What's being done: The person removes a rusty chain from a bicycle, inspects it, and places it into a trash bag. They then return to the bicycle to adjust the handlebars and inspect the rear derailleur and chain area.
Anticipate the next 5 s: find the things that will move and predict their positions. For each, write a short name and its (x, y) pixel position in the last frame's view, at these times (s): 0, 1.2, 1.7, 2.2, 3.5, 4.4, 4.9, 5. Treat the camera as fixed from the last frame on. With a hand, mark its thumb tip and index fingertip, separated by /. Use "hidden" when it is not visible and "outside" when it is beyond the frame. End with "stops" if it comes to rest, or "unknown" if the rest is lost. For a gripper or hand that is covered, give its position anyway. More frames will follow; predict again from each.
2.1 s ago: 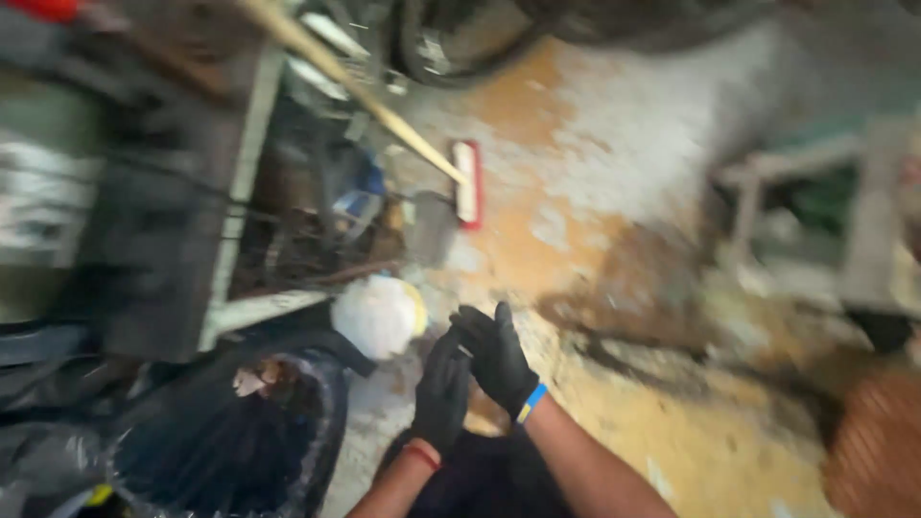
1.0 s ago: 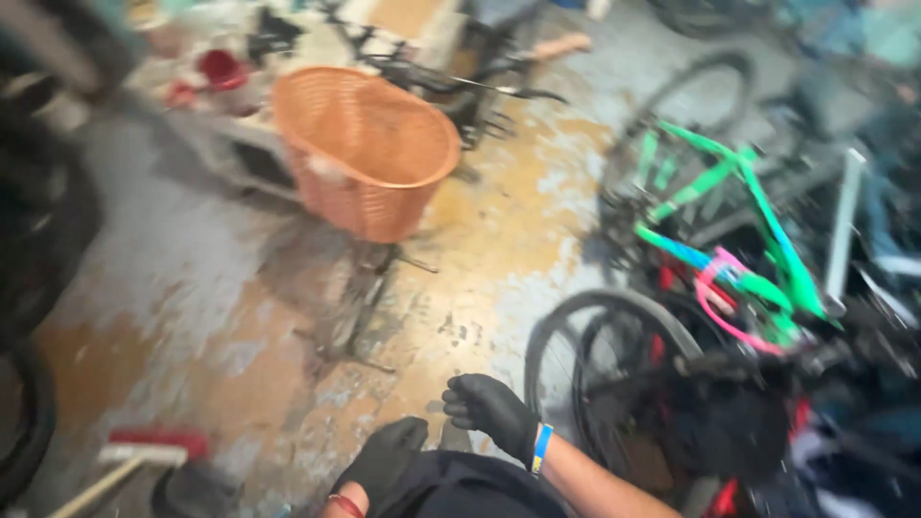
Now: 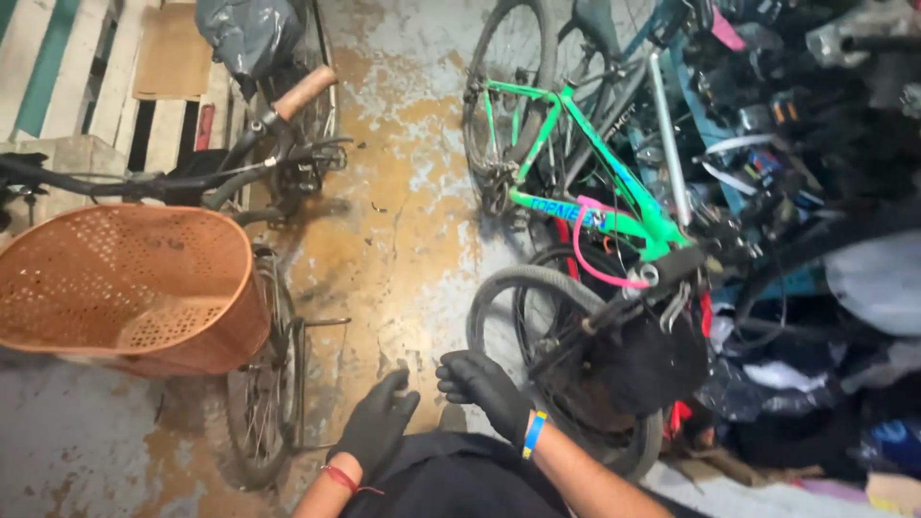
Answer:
left hand: (414, 395)/(410, 375) (360, 92)/(344, 76) (356, 47)/(317, 61) (353, 66)/(337, 74) outside/(297, 23) (347, 46)/(342, 71) (337, 55)/(335, 74) (338, 61)/(336, 81)
right hand: (454, 361)/(442, 362) (361, 132)/(355, 122) (341, 60)/(333, 73) (342, 68)/(328, 78) outside outside/(300, 3) outside outside

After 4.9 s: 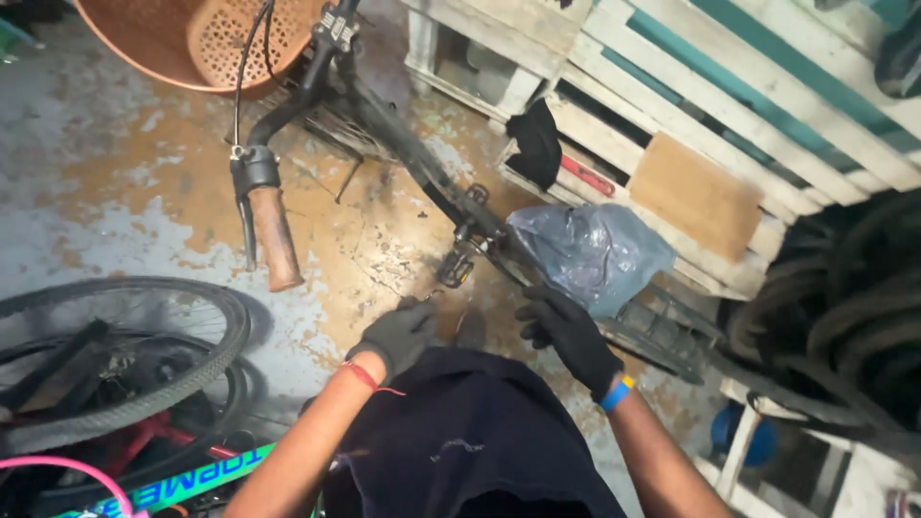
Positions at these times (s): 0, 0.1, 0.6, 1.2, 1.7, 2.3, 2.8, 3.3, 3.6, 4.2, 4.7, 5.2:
black bicycle with orange basket: (427, 173) (427, 173) (427, 173) (427, 173) (427, 173) (427, 173) (427, 173) (420, 174) (413, 175) (412, 176) (403, 166) (382, 154)
left hand: (437, 323)/(437, 309) (429, 320)/(429, 306) (448, 351)/(443, 339) (452, 354)/(445, 341) (422, 292)/(419, 270) (340, 273)/(325, 252) (329, 244)/(287, 204) (266, 242)/(209, 177) (233, 231)/(186, 198) (252, 209)/(203, 193) (209, 200)/(208, 198) (212, 199)/(213, 211)
right hand: (535, 301)/(525, 293) (557, 306)/(547, 299) (564, 316)/(552, 308) (563, 301)/(549, 293) (549, 312)/(541, 306) (507, 297)/(502, 294) (474, 248)/(471, 242) (425, 123)/(417, 118) (354, 97)/(338, 87) (325, 5)/outside outside outside

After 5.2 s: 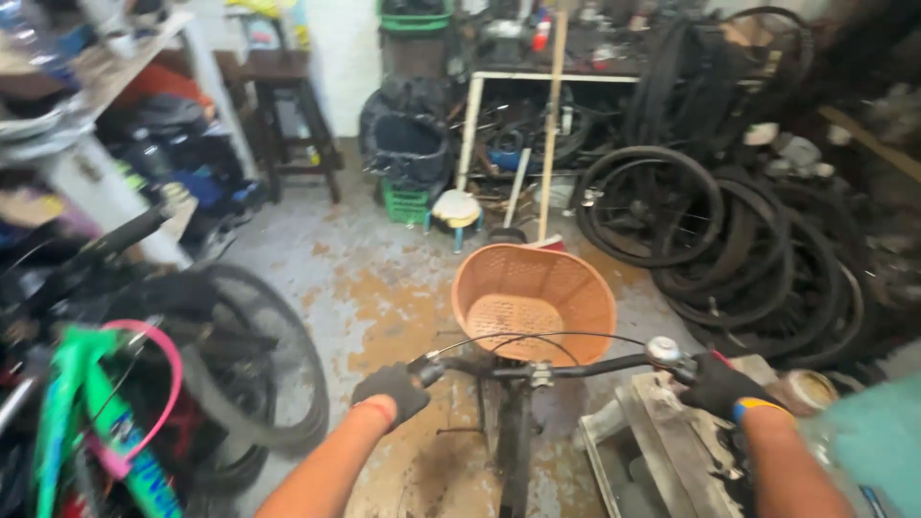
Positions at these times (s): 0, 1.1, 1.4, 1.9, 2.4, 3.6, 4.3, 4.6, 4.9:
black bicycle with orange basket: (514, 458) (518, 492) (516, 491) (514, 494) (518, 493) (514, 505) stops
left hand: (427, 385)/(416, 387) (422, 382)/(406, 382) (429, 382)/(409, 387) (426, 380)/(410, 386) (423, 382)/(405, 383) outside outside outside outside
right hand: (675, 394)/(687, 372) (674, 403)/(684, 379) (679, 402)/(698, 382) (679, 401)/(698, 380) (677, 402)/(698, 383) outside outside outside outside

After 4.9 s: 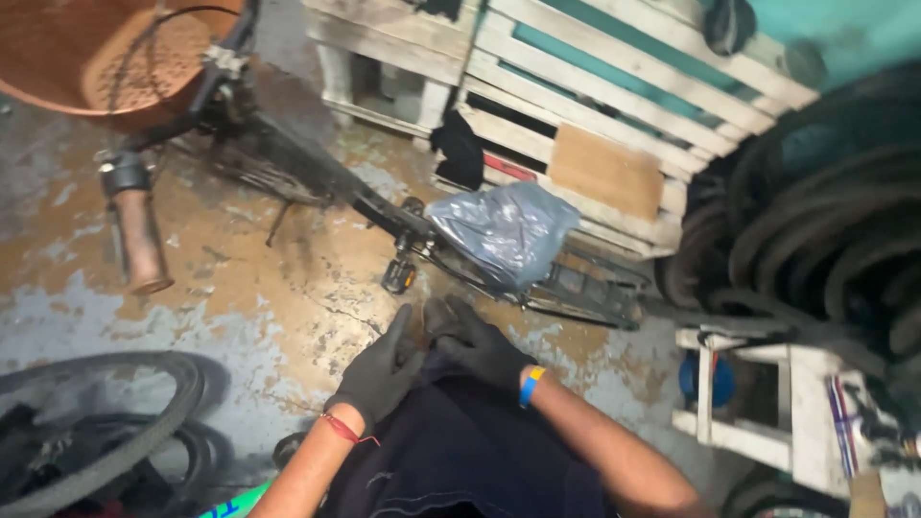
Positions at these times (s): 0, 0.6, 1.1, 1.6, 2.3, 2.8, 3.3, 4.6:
left hand: (422, 356)/(405, 307) (427, 373)/(414, 322) (444, 381)/(437, 331) (480, 339)/(481, 289) (468, 305)/(462, 260) (424, 354)/(426, 314) (422, 364)/(431, 323) (473, 376)/(460, 334)
right hand: (441, 342)/(446, 295) (452, 349)/(464, 300) (473, 350)/(490, 302) (500, 307)/(506, 266) (465, 314)/(486, 289) (425, 342)/(459, 318) (433, 351)/(467, 334) (475, 372)/(494, 336)

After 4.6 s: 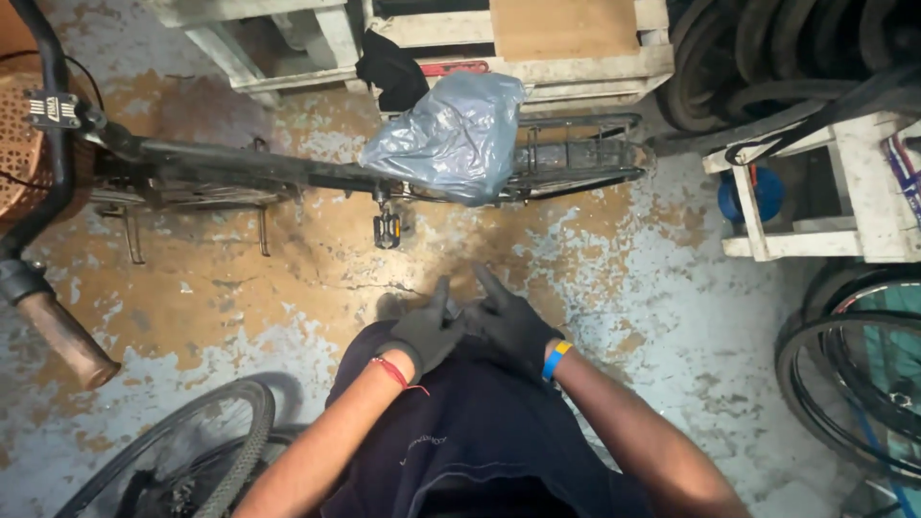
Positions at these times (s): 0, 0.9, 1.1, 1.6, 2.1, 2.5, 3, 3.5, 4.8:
left hand: (469, 314)/(445, 276) (378, 342)/(374, 301) (379, 333)/(382, 297) (411, 251)/(409, 227) (403, 239)/(407, 213) (411, 220)/(416, 201) (408, 221)/(411, 197) (408, 218)/(410, 192) (401, 240)/(379, 207)
right hand: (469, 310)/(479, 265) (380, 321)/(385, 298) (385, 293)/(382, 286) (406, 230)/(412, 221) (415, 226)/(421, 218) (442, 205)/(451, 200) (449, 194)/(449, 187) (476, 190)/(475, 185) (472, 197)/(507, 185)

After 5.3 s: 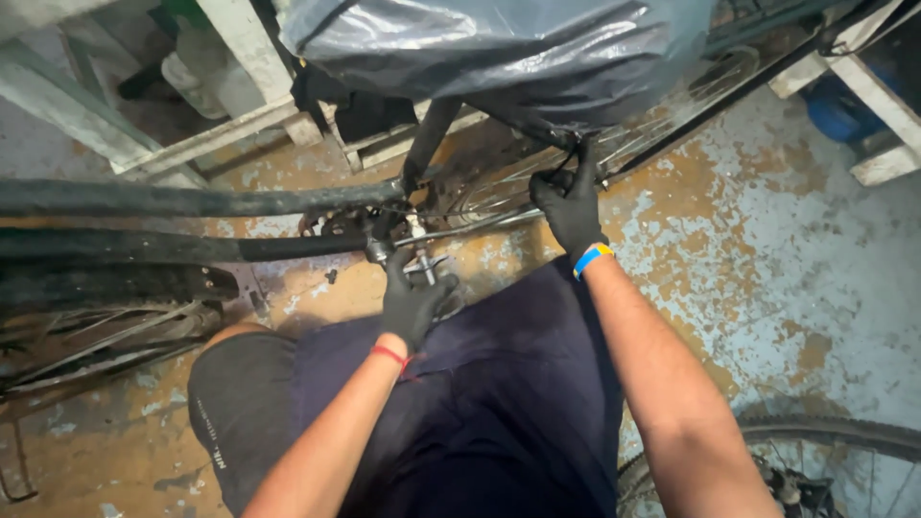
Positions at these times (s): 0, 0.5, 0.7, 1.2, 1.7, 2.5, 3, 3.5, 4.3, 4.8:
left hand: (465, 280)/(422, 254) (460, 278)/(422, 256) (458, 280)/(420, 255) (456, 280)/(418, 256) (457, 280)/(418, 256) (437, 267)/(414, 253) (407, 220)/(403, 221) (403, 215)/(393, 220) (402, 214)/(393, 210) (403, 213)/(394, 211)
right hand: (530, 180)/(578, 141) (528, 178)/(579, 137) (537, 170)/(566, 135) (554, 156)/(562, 141) (555, 153)/(561, 152) (563, 159)/(566, 151) (561, 155)/(567, 153) (556, 170)/(565, 149) (553, 188)/(568, 150) (554, 188)/(569, 150)

